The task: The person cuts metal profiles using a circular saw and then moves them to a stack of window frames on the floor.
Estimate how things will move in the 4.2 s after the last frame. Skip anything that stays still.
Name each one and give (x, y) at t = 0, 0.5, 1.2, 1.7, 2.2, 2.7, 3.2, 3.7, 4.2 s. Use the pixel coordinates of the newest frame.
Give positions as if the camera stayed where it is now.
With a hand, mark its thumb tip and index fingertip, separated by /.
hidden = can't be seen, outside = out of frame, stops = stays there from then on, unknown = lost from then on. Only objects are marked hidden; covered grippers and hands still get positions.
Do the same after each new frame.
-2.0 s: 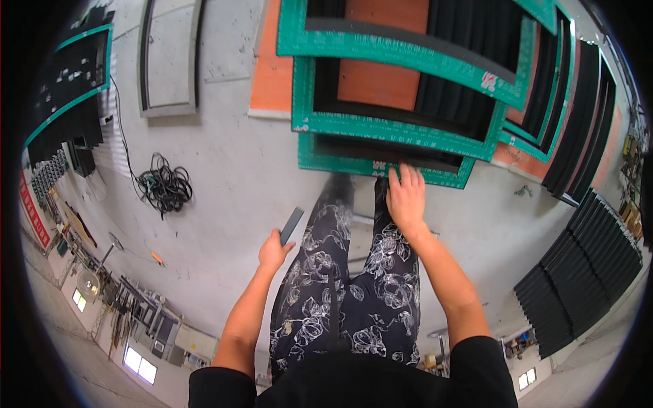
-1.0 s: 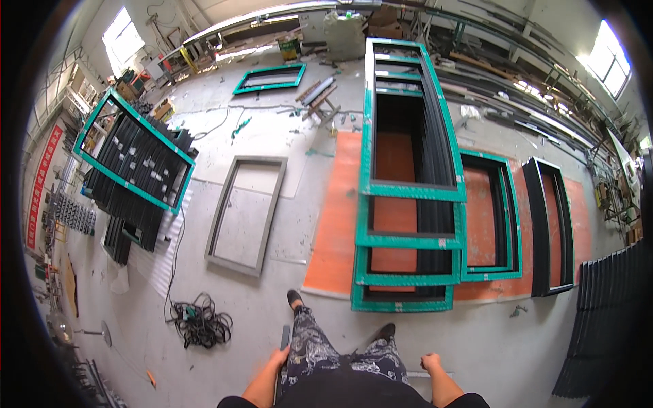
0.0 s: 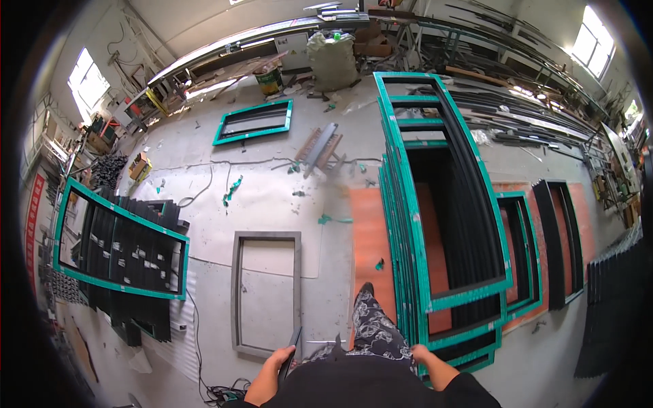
dark gray metal profile: (293, 347) (292, 271) (306, 121) (297, 99) (342, 31) (371, 12) (379, 20) stops
left hand: (294, 345)/(295, 354) (294, 272)/(295, 281) (310, 121)/(305, 125) (299, 102)/(296, 103) (335, 36)/(333, 34) (368, 13)/(368, 11) (376, 21)/(375, 20) (369, 24)/(365, 21) (371, 23)/(368, 22)
right hand: (407, 360)/(410, 358) (396, 182)/(396, 184) (411, 125)/(411, 129) (399, 86)/(399, 89) (385, 68)/(386, 70) (410, 35)/(411, 36) (400, 21)/(401, 23) outside outside

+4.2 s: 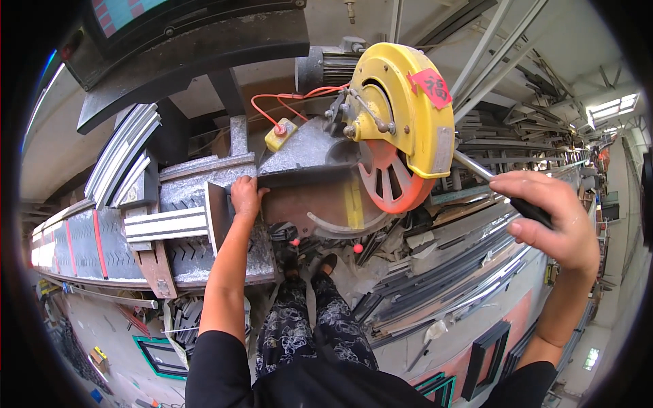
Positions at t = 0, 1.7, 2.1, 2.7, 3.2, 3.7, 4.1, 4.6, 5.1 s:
yellow circular saw head with lever handle: (402, 120) (403, 206) (403, 207) (404, 208) (402, 209) (402, 209) (401, 211) (395, 211) (390, 191)
right hand: (510, 239)/(501, 194) (411, 289)/(414, 282) unknown

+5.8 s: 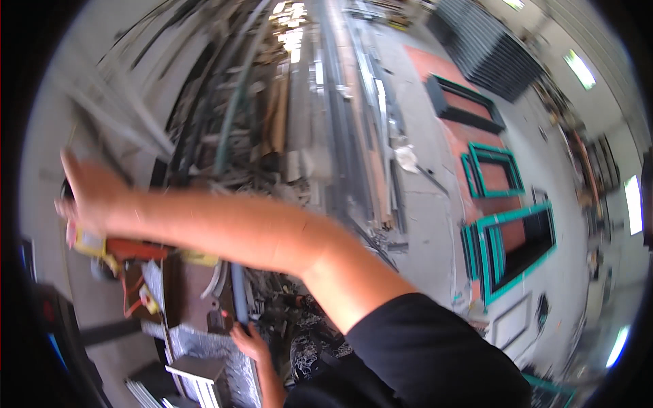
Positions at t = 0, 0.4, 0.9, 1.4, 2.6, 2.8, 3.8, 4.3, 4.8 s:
dark gray metal profile: (240, 296) (345, 268) (471, 296) (449, 336) (468, 361) (485, 337) (529, 288) (534, 280) (545, 261)
yellow circular saw head with lever handle: (107, 245) (95, 257) (95, 257) (95, 257) hidden hidden hidden hidden hidden
white and yellow tape measure: (325, 401) (325, 401) (325, 401) (325, 401) outside outside (524, 340) (537, 320) (546, 297)
left hand: (250, 324)/(238, 322) (324, 306)/(314, 298) (456, 310)/(452, 300) (448, 325)/(452, 320) (464, 347)/(467, 339) (477, 336)/(477, 328) (525, 299)/(520, 298) (532, 284)/(528, 283) (545, 262)/(542, 267)
right hand: (66, 209)/(75, 162) (393, 301)/(393, 296) (443, 347)/(440, 347) (390, 371)/(384, 370) (316, 404)/(306, 406) outside (522, 338)/(518, 337) (532, 320)/(532, 318) (542, 296)/(540, 296)

